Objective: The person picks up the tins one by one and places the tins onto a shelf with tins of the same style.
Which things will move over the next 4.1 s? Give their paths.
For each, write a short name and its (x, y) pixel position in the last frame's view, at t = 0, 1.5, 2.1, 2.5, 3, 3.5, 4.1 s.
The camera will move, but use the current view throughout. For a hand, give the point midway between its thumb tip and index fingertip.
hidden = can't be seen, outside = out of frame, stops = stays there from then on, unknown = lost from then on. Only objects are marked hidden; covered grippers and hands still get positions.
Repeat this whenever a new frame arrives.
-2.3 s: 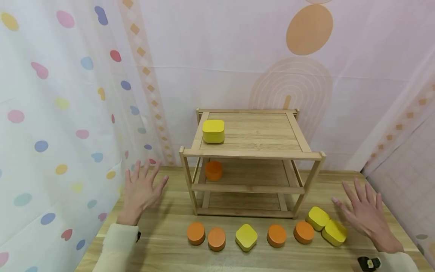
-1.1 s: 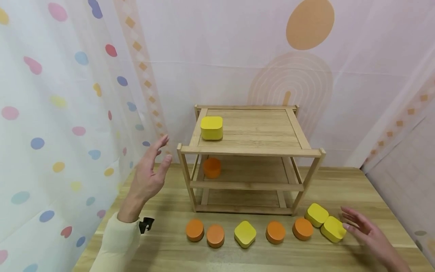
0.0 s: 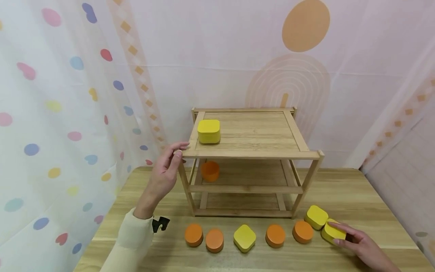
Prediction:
yellow square tin: (334, 231) (337, 229) (343, 211) (348, 197) (352, 182) (356, 169) (340, 149)
right hand: (319, 229) (324, 225) (330, 207) (336, 193) (340, 179) (346, 167) (330, 149)

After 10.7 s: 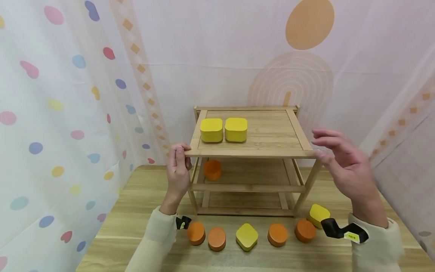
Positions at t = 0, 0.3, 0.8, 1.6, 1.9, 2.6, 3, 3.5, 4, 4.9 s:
right hand: (304, 150) (325, 155) (342, 168) (329, 189) (325, 197) (310, 208) (308, 211) stops

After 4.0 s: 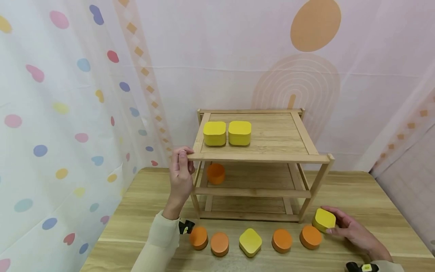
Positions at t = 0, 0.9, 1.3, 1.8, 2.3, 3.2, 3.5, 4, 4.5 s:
yellow square tin: (324, 221) (323, 219) (325, 218) (325, 217) (327, 213) (335, 199) (341, 192) (350, 181) (353, 173)
left hand: (179, 152) (183, 147) (184, 144) (184, 147) stops
right hand: (312, 216) (312, 215) (313, 213) (314, 211) (316, 207) (325, 194) (331, 187) (341, 177) (344, 169)

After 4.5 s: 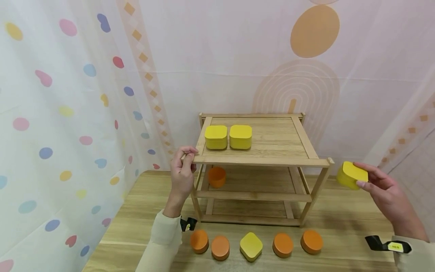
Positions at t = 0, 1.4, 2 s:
yellow square tin: (352, 176) (342, 145) (328, 136)
right hand: (345, 173) (336, 142) (320, 133)

